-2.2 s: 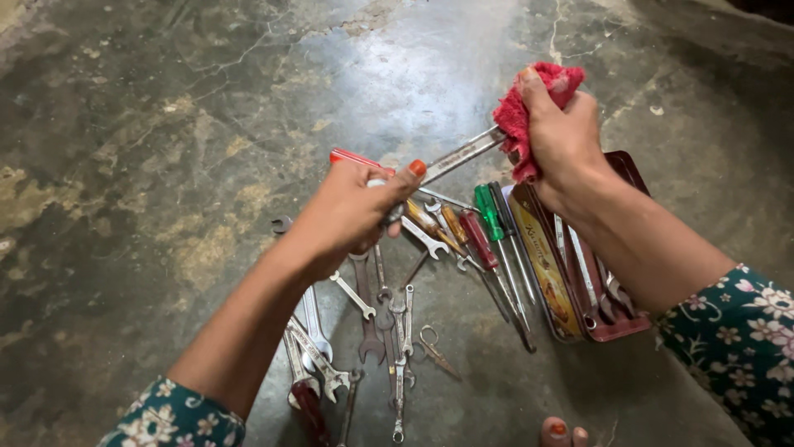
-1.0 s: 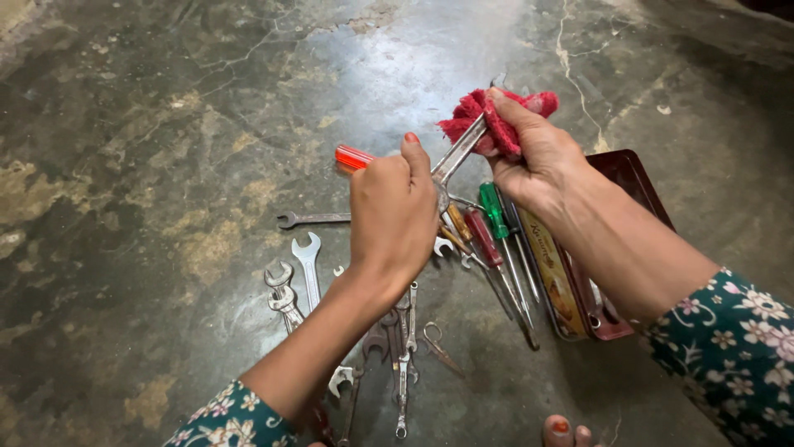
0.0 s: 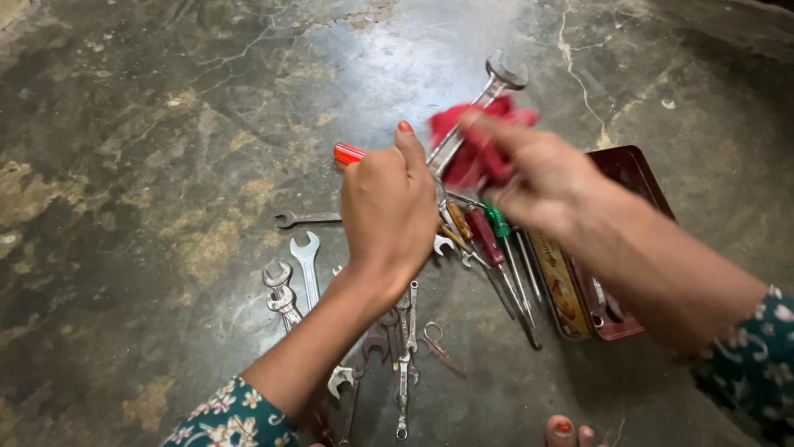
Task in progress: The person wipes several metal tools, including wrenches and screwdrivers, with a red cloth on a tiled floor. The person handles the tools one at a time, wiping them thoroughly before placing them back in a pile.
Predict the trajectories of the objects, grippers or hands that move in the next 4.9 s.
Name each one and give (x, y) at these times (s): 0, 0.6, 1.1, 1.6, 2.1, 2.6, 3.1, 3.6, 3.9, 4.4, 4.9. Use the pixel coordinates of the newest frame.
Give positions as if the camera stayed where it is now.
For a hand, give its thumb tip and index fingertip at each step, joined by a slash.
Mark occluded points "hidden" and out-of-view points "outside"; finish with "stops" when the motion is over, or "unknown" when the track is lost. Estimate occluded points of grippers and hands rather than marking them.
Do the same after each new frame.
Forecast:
large silver open-ended wrench: (459, 134) (462, 131) (458, 132) (455, 140) (452, 126) (452, 134) (454, 135) (442, 129) (451, 140) (436, 128) (459, 143)
red cloth: (476, 142) (506, 109) (456, 176) (488, 135) (461, 137) (451, 173) (496, 99) (517, 93) (522, 110) (443, 156) (480, 115)
left hand: (409, 126)/(417, 189) (413, 124)/(422, 194) (389, 123)/(405, 197) (407, 123)/(412, 199) (404, 118)/(413, 196) (394, 124)/(404, 184) (391, 129)/(399, 194) (379, 122)/(368, 194) (389, 123)/(371, 195) (377, 116)/(385, 177) (409, 129)/(415, 195)
right hand: (474, 121)/(472, 126) (497, 74)/(493, 76) (436, 165)/(431, 159) (483, 111)/(480, 117) (459, 111)/(455, 119) (434, 149)/(432, 145) (514, 56)/(498, 61) (499, 74)/(495, 78) (520, 68)/(518, 80) (453, 124)/(435, 133) (491, 78)/(484, 86)

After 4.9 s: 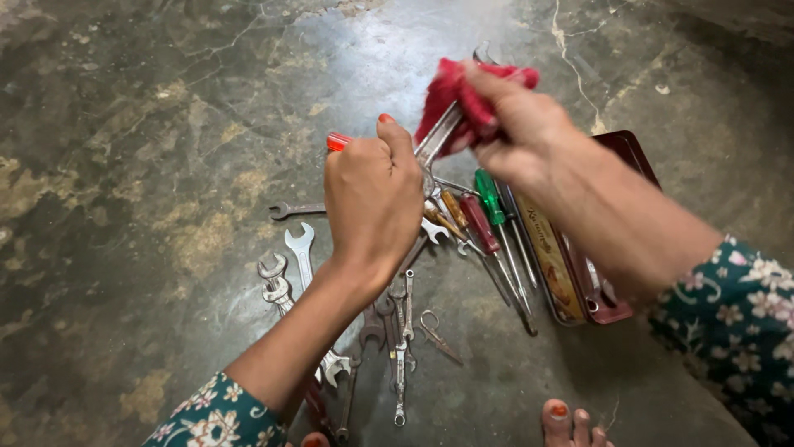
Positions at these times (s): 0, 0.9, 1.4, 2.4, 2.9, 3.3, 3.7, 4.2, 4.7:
red cloth: (466, 102) (469, 108) (435, 162) (451, 121) (433, 157) (460, 107) (434, 156) (442, 157) (449, 153)
left hand: (393, 116)/(402, 183) (390, 125)/(404, 190) (382, 119)/(393, 176) (387, 116)/(398, 174) (377, 113)/(386, 170) (391, 118)/(400, 183) (380, 105)/(384, 165) (392, 100)/(399, 172) (402, 108)/(408, 172)
right hand: (476, 64)/(470, 71) (469, 68)/(459, 73) (422, 143)/(412, 139) (453, 95)/(444, 100) (419, 136)/(414, 134) (464, 80)/(458, 85) (417, 145)/(407, 145) (425, 125)/(413, 129) (425, 124)/(414, 127)

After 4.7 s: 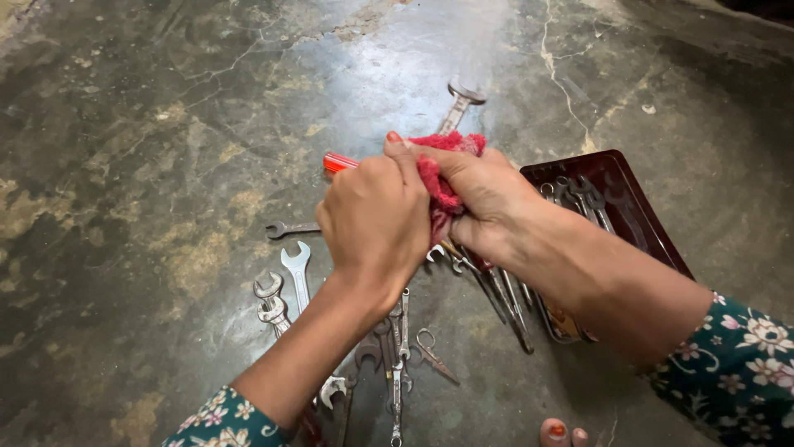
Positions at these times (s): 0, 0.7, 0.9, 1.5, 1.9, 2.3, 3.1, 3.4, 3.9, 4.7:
large silver open-ended wrench: (440, 142) (445, 150) (446, 139) (451, 149) (421, 116) (350, 136) (418, 183) (417, 183) (410, 191) (410, 185)
red cloth: (442, 174) (472, 119) (472, 102) (516, 122) (501, 148) (439, 195) (484, 132) (499, 140) (480, 166) (485, 151)
left hand: (396, 133)/(402, 192) (393, 134)/(397, 201) (387, 125)/(392, 191) (383, 132)/(376, 214) (411, 136)/(406, 129) (376, 145)/(366, 128) (405, 189)/(412, 190) (402, 188)/(411, 186) (388, 202)/(403, 192) (386, 198)/(403, 183)
right hand: (418, 146)/(408, 148) (471, 104)/(464, 83) (485, 84)/(479, 74) (510, 86)/(516, 86) (510, 124)/(509, 118) (447, 168)/(448, 167) (471, 102)/(465, 107) (470, 107)/(482, 135) (471, 145)/(453, 107) (460, 153)/(466, 156)

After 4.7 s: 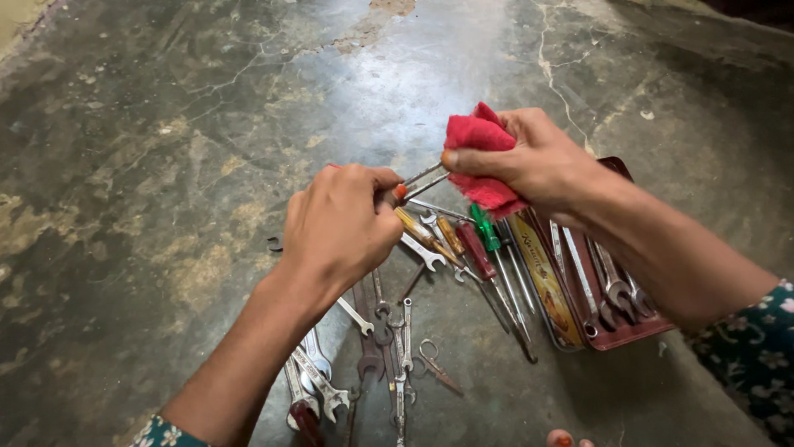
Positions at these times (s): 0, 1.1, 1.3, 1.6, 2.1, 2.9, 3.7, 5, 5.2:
large silver open-ended wrench: (407, 191) (409, 193) (412, 199) (406, 195) (406, 199) (413, 183) (414, 177) (435, 195) (446, 191)
red cloth: (481, 156) (484, 171) (481, 160) (480, 173) (478, 174) (471, 149) (476, 140) (462, 132) (471, 132)
left hand: (383, 204)/(400, 190) (380, 206)/(400, 191) (388, 213)/(403, 198) (383, 203)/(398, 192) (376, 212)/(395, 201) (397, 195)/(407, 190) (398, 186)/(406, 190) (430, 201)/(443, 227) (437, 200)/(446, 203)
right hand: (456, 158)/(463, 161) (453, 175)/(455, 167) (441, 135)/(456, 158) (451, 176)/(462, 166) (453, 151)/(456, 161) (451, 136)/(443, 121) (445, 129)/(446, 121) (432, 135)/(442, 120) (450, 104)/(447, 127)

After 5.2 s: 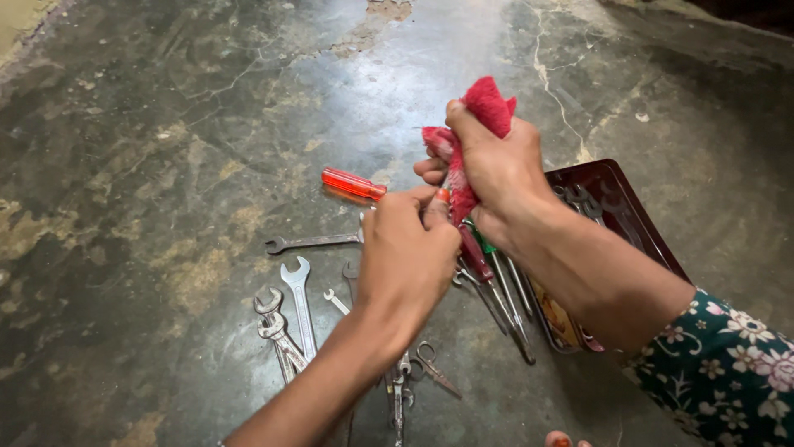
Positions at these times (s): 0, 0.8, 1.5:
large silver open-ended wrench: (445, 192) (414, 201) (416, 194)
red cloth: (470, 134) (455, 164) (471, 156)
left hand: (437, 202)/(446, 204) (397, 214)/(407, 209) (392, 209)/(407, 201)
right hand: (449, 106)/(446, 129) (444, 144)/(438, 135) (442, 133)/(439, 148)

